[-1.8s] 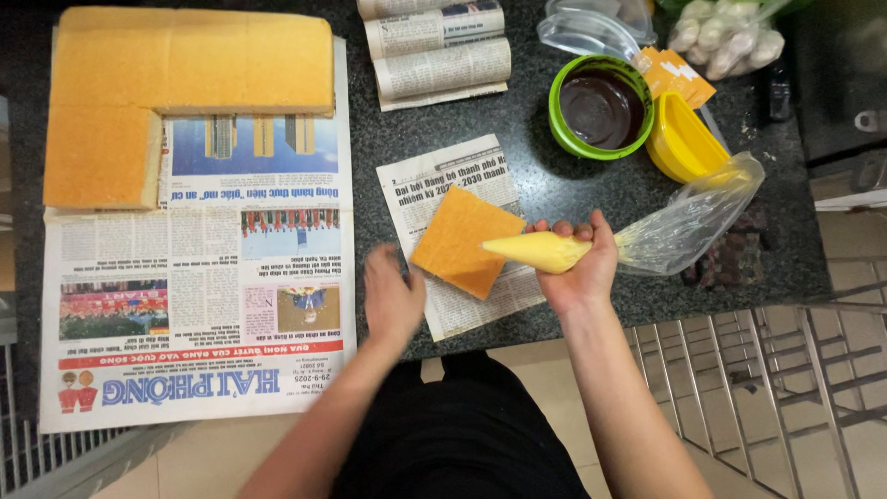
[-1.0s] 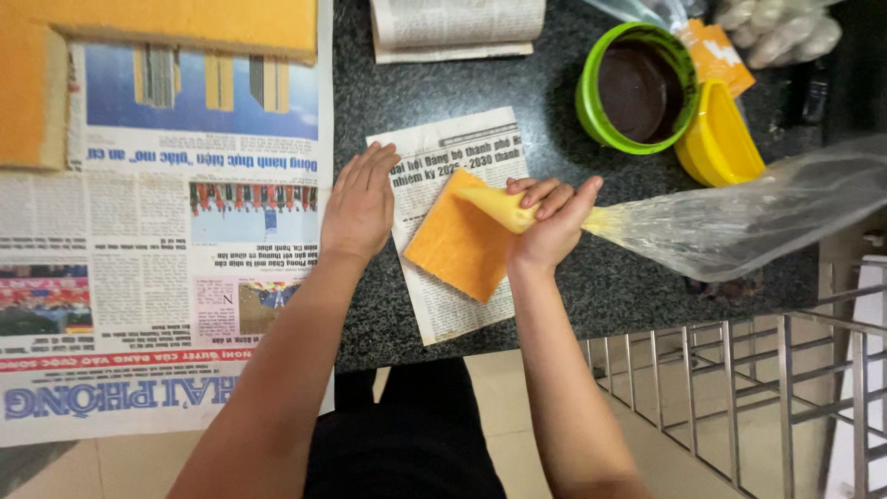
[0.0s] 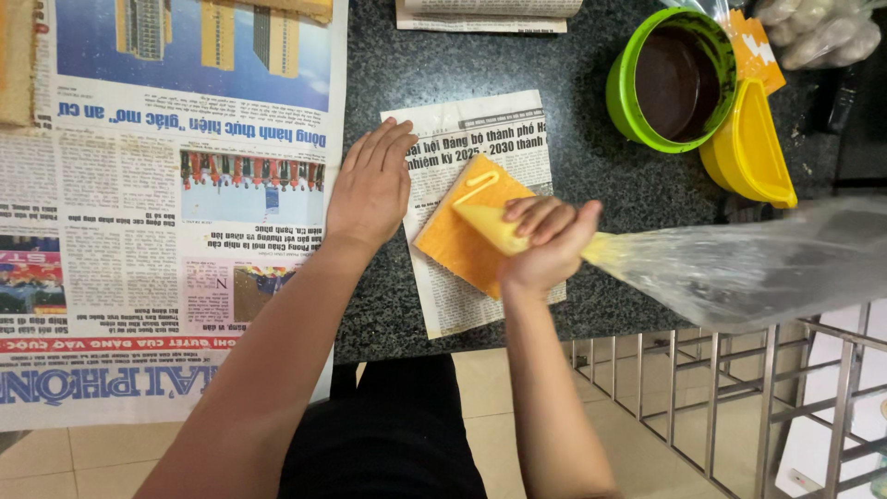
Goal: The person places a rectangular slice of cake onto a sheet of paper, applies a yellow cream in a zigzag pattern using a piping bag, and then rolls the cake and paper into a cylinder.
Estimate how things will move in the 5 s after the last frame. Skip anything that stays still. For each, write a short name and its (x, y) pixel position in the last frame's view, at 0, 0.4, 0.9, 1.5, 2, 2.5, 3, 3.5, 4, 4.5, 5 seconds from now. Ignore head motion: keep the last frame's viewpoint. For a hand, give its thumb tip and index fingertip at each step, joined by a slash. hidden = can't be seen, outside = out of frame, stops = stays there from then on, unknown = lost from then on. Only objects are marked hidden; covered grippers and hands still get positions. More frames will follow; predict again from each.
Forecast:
small newspaper sheet: (473, 213) (473, 213) (473, 213) (473, 213) (473, 213) (473, 213) (473, 213) (473, 213) (473, 213) (473, 213) (454, 199)
piping bag of yellow cream: (561, 241) (615, 237) (546, 268) (617, 272) (629, 279) (587, 304) (593, 316) (638, 298) (698, 255) (707, 228) (707, 228)
yellow banana-shaped container: (754, 146) (754, 146) (754, 146) (754, 146) (754, 146) (754, 146) (754, 146) (754, 146) (754, 146) (749, 135) (800, 142)
left hand: (402, 165)/(410, 137) (402, 165)/(410, 139) (403, 164)/(411, 138) (400, 163)/(409, 135) (400, 163)/(409, 136) (401, 160)/(411, 132) (402, 158)/(410, 130) (406, 151)/(414, 119) (415, 155)/(423, 119) (545, 261)/(554, 232) (574, 291)/(589, 259)
right hand: (601, 212)/(543, 240) (668, 214)/(608, 234) (578, 234)/(530, 270) (658, 250)/(603, 266) (668, 255)/(612, 273) (621, 277)/(569, 303) (626, 288)/(577, 317) (650, 285)/(625, 271) (687, 228)/(672, 223) (712, 162)/(711, 161) (768, 161)/(777, 160)

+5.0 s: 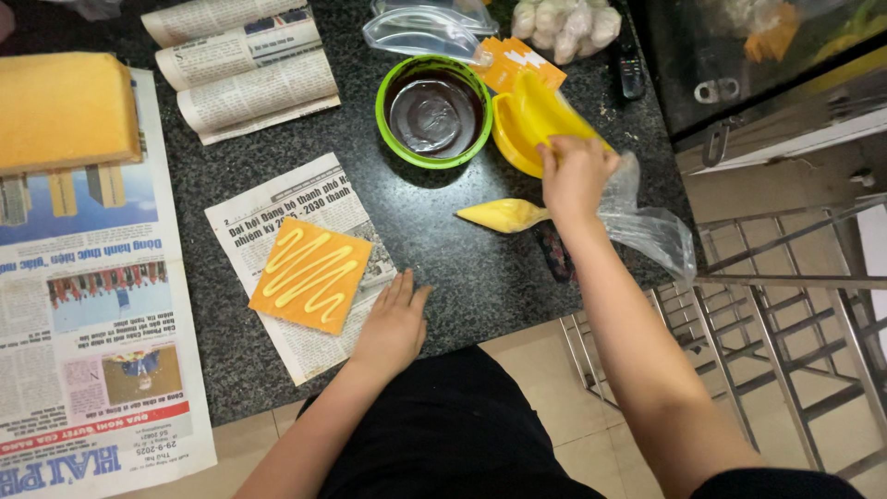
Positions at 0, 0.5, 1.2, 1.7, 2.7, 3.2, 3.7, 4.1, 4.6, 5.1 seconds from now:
square slice of orange cake: (310, 274) (325, 266) (326, 275) (327, 281) (327, 281) (327, 281) (321, 284) (320, 284) (317, 285) (312, 288)
small newspaper sheet: (305, 265) (327, 259) (328, 267) (311, 277) stops
yellow banana-shaped container: (559, 122) (369, 174) (437, 242) (403, 289) stops
left hand: (420, 316)/(425, 282) (414, 333)/(427, 291) (402, 339)/(416, 302) (312, 380)/(315, 368) (300, 388)/(309, 354) (304, 374)/(298, 353) (277, 338)/(238, 288) (277, 328)/(260, 290) (268, 343)/(241, 306) (315, 391)/(312, 365)
right hand: (539, 147)/(548, 143) (382, 217)/(376, 199) (450, 270)/(440, 253) (392, 348)/(390, 338) (350, 375)/(348, 365) (345, 368)/(352, 354) (378, 307)/(387, 260) (375, 309)/(381, 254) (378, 307)/(389, 271) (357, 375)/(352, 359)

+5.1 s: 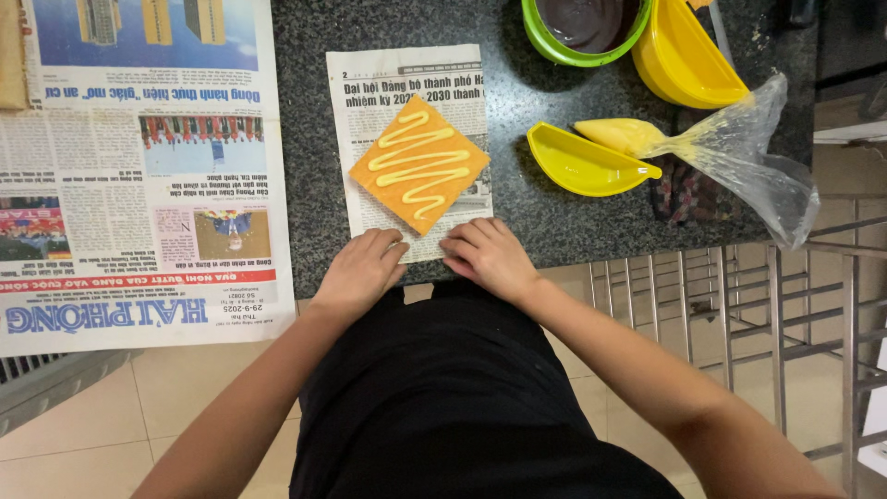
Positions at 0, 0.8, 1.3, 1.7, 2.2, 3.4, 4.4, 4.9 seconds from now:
green bowl of chocolate: (586, 14) outside (446, 2) (405, 20) (408, 33) (396, 65) stops
left hand: (403, 271)/(403, 245) (392, 271)/(402, 246) (394, 268)/(400, 254) (403, 265)/(400, 257) (402, 257)/(409, 243) (376, 259)/(373, 253) (386, 272)/(411, 235) (389, 272)/(414, 236)
right hand: (448, 263)/(446, 246) (594, 43)/(588, 47) (504, 32)/(505, 34) (464, 27)/(468, 25) (466, 37)/(467, 30) (455, 253)/(464, 247) (456, 230)/(479, 226) (447, 262)/(426, 243)

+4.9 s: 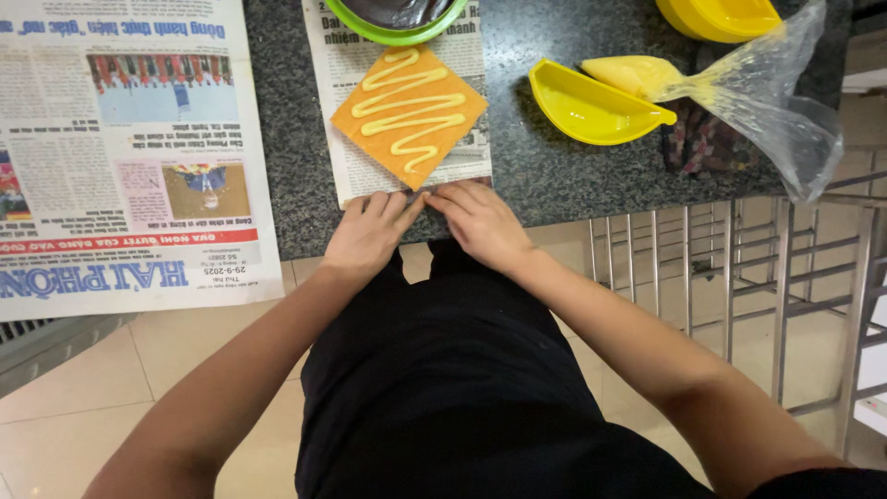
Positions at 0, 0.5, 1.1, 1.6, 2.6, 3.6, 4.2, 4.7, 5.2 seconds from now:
square slice of orange cake: (409, 112) (409, 112) (404, 118) (405, 105) (406, 95) (403, 62) (403, 48) (407, 20) (410, 13)
small newspaper sheet: (402, 91) (401, 95) (399, 91) (399, 77) (402, 78) (406, 110) (411, 94) (425, 76) (417, 74)
green bowl of chocolate: (395, 4) (395, 4) (395, 4) (395, 4) (395, 4) (395, 4) (395, 4) outside outside
left hand: (394, 229)/(420, 190) (370, 225)/(379, 195) (389, 202)/(385, 194) (400, 173)/(391, 164) (391, 174)/(398, 165) (391, 108)/(386, 96) (389, 68)/(387, 68) stops
right hand: (455, 217)/(433, 197) (444, 218)/(443, 194) (431, 198)/(429, 187) (427, 166)/(438, 156) (442, 168)/(435, 165) (425, 100)/(425, 90) (418, 68)/(434, 54) outside (441, 58)/(449, 53)

